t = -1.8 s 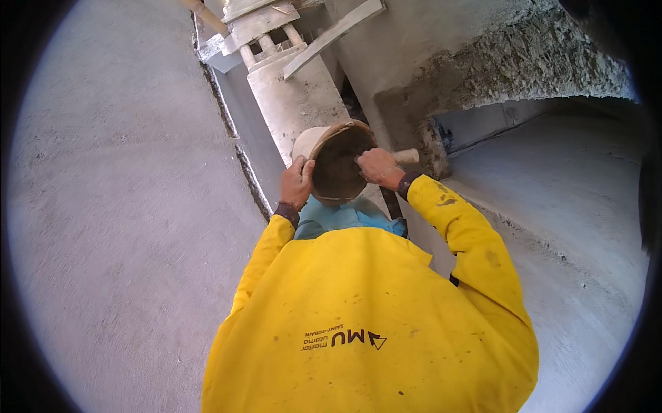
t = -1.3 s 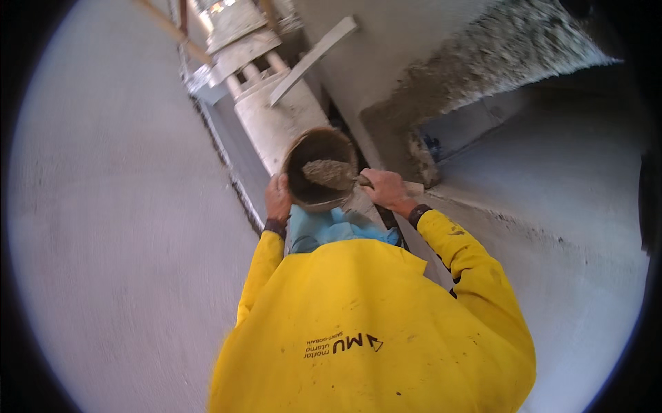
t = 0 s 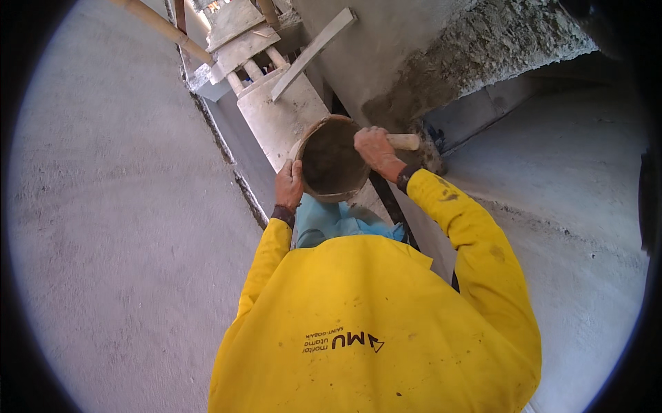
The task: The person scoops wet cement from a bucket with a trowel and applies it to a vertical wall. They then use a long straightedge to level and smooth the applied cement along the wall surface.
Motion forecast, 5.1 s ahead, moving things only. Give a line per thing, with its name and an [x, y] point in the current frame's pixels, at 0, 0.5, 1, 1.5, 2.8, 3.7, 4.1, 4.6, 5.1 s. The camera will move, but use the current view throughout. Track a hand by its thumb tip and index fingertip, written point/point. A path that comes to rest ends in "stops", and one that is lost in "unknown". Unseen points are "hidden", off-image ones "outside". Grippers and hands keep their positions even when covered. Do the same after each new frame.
round cement-stained bucket: [331, 159] [327, 159] [323, 156] [323, 156] [329, 160] [323, 155] [327, 155] [326, 148] [327, 145]
wooden-handled trowel: [367, 142] [355, 174] [372, 156] [506, 75] [365, 170] [510, 93] [443, 114] [470, 110] [508, 95]
left hand: [298, 159]/[296, 168] [292, 164]/[292, 173] [286, 161]/[289, 171] [287, 163]/[289, 170] [293, 165]/[295, 168] [286, 167]/[290, 176] [291, 158]/[294, 169] [290, 155]/[294, 163] [292, 150]/[296, 155]
right hand: [365, 140]/[368, 140] [361, 180]/[363, 170] [380, 172]/[383, 154] [512, 88]/[519, 83] [368, 180]/[370, 165] [518, 112]/[518, 106] [450, 116]/[457, 118] [482, 116]/[490, 119] [517, 110]/[527, 110]

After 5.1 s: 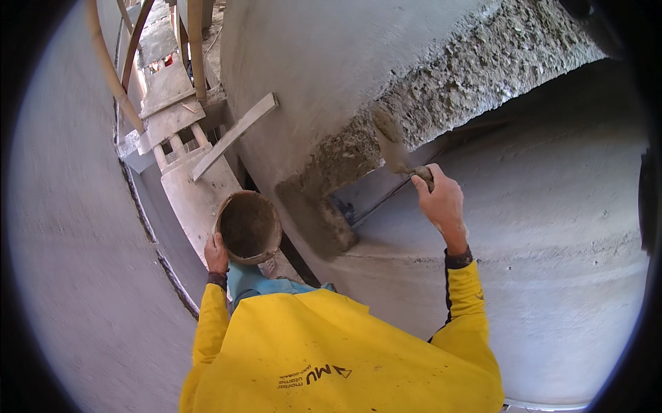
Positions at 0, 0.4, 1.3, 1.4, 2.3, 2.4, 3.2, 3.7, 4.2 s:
round cement-stained bucket: [248, 227] [238, 231] [259, 247] [257, 245] [244, 227] [242, 234] [256, 232] stops
wooden-handled trowel: [405, 167] [351, 201] [280, 239] [276, 247] [307, 253] [332, 240] [284, 217] [274, 235] [266, 238]
left hand: [217, 231]/[220, 237] [206, 238]/[211, 248] [235, 246]/[230, 254] [232, 245]/[228, 252] [208, 237]/[213, 240] [207, 236]/[211, 244] [226, 232]/[225, 240] [220, 240]/[220, 245] [221, 232]/[222, 241]
right hand: [414, 178]/[423, 175] [366, 195]/[360, 207] [280, 246]/[282, 245] [279, 255]/[278, 251] [330, 255]/[322, 244] [351, 231]/[342, 235] [282, 217]/[283, 216] [276, 238]/[276, 235] [261, 241]/[263, 236]

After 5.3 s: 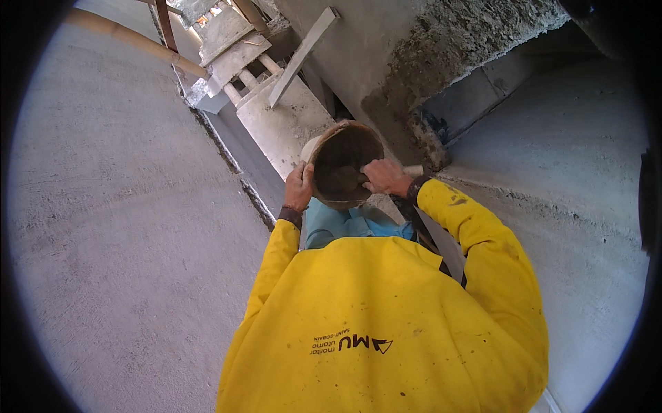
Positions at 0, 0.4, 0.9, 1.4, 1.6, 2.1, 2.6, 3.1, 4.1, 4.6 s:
round cement-stained bucket: [343, 164] [339, 154] [330, 144] [311, 152] [315, 148] [324, 150] [328, 146] [318, 145] [320, 147] [325, 143]
wooden-handled trowel: [364, 173] [373, 167] [371, 155] [515, 44] [489, 59] [451, 64] [490, 35] [490, 99] [482, 78] [519, 61]
left hand: [311, 165]/[307, 174] [298, 157]/[302, 163] [293, 151]/[297, 153] [275, 162]/[282, 170] [277, 159]/[286, 164] [289, 158]/[295, 164] [293, 153]/[299, 159] [280, 152]/[288, 157] [282, 154]/[288, 160] [286, 149]/[293, 156]
right hand: [368, 184]/[372, 176] [381, 175]/[385, 163] [386, 173]/[389, 151] [526, 54]/[519, 53] [501, 79]/[504, 70] [450, 65]/[457, 76] [498, 42]/[505, 55] [539, 105]/[502, 121] [470, 102]/[486, 95] [510, 82]/[527, 76]

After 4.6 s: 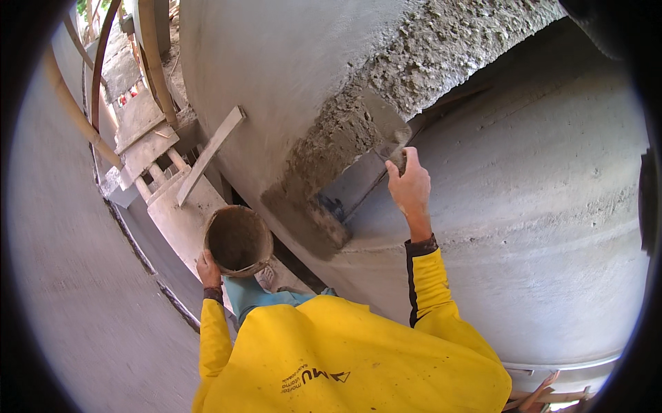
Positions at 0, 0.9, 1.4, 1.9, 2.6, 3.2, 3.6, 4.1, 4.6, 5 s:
round cement-stained bucket: [238, 241] [233, 245] [236, 242] [241, 245] [239, 250] [252, 256] [256, 258] [240, 244] [230, 239] [223, 239]
wooden-handled trowel: [398, 141] [418, 119] [372, 134] [376, 92] [416, 139] [276, 236] [271, 265] [281, 246] [355, 197] [425, 104]
left hand: [204, 249]/[211, 255] [202, 254]/[208, 262] [206, 251]/[212, 254] [206, 255]/[214, 256] [207, 259]/[212, 261] [234, 255]/[231, 264] [233, 256]/[229, 265] [208, 254]/[212, 255] [196, 251]/[203, 256] [193, 252]/[200, 254]
right hand: [391, 161]/[405, 152] [404, 147]/[417, 137] [371, 154]/[379, 142] [369, 115]/[384, 110] [399, 161]/[411, 156] [277, 244]/[277, 237] [279, 277]/[279, 267] [291, 254]/[291, 242] [372, 198]/[362, 198] [440, 120]/[439, 111]

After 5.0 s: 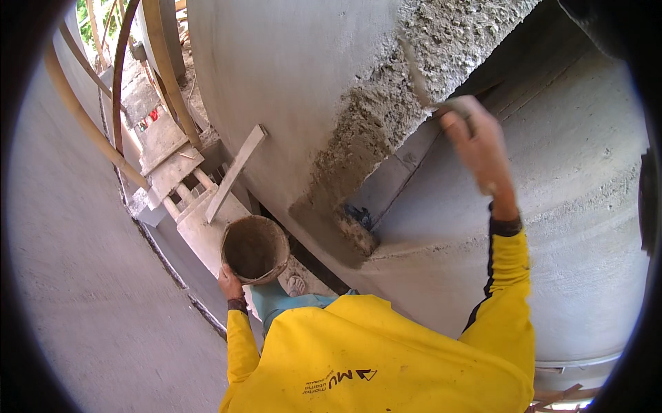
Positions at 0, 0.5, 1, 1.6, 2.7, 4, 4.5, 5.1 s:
round cement-stained bucket: [254, 250] [262, 249] [267, 250] [267, 246] [297, 234] [284, 216] [245, 231] [243, 235]
wooden-handled trowel: [431, 106] [380, 135] [359, 167] [378, 168] [323, 232] [327, 221] [383, 226] [389, 189]
left hand: [225, 263]/[232, 265] [230, 261]/[237, 263] [235, 259]/[242, 264] [238, 247]/[240, 259] [275, 204]/[260, 214] [245, 205]/[245, 218] [212, 225]/[214, 237] [204, 235]/[210, 248]
right hand: [447, 120]/[446, 112] [366, 156]/[379, 146] [352, 181]/[363, 173] [381, 191]/[387, 176] [322, 248]/[320, 234] [333, 234]/[341, 219] [410, 207]/[399, 215] [393, 203]/[401, 189]

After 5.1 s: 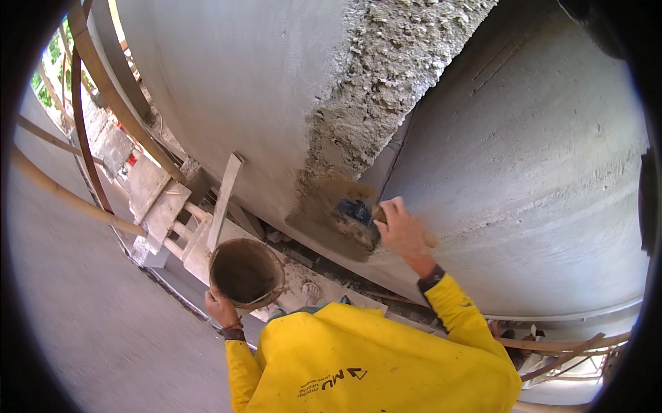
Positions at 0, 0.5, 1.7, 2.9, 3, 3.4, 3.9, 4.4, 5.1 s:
round cement-stained bucket: [247, 274] [244, 273] [262, 276] [233, 267] [231, 264] [231, 235] [241, 228] [243, 223] [271, 255]
wooden-handled trowel: [373, 203] [407, 139] [449, 147] [382, 185] [313, 228] [266, 243] [272, 243] [280, 213] [306, 258]
left hand: [211, 284]/[221, 294] [210, 282]/[217, 290] [228, 285]/[234, 296] [206, 270]/[210, 282] [199, 262]/[203, 274] [187, 208]/[186, 220] [195, 192]/[192, 211] [206, 185]/[200, 200] [246, 237]/[239, 247]
right hand: [380, 217]/[386, 201] [404, 166]/[415, 149] [449, 175]/[454, 156] [376, 213]/[389, 196] [326, 245]/[327, 226] [274, 259]/[267, 241] [279, 254]/[275, 232] [279, 225]/[280, 209] [301, 271]/[303, 268]

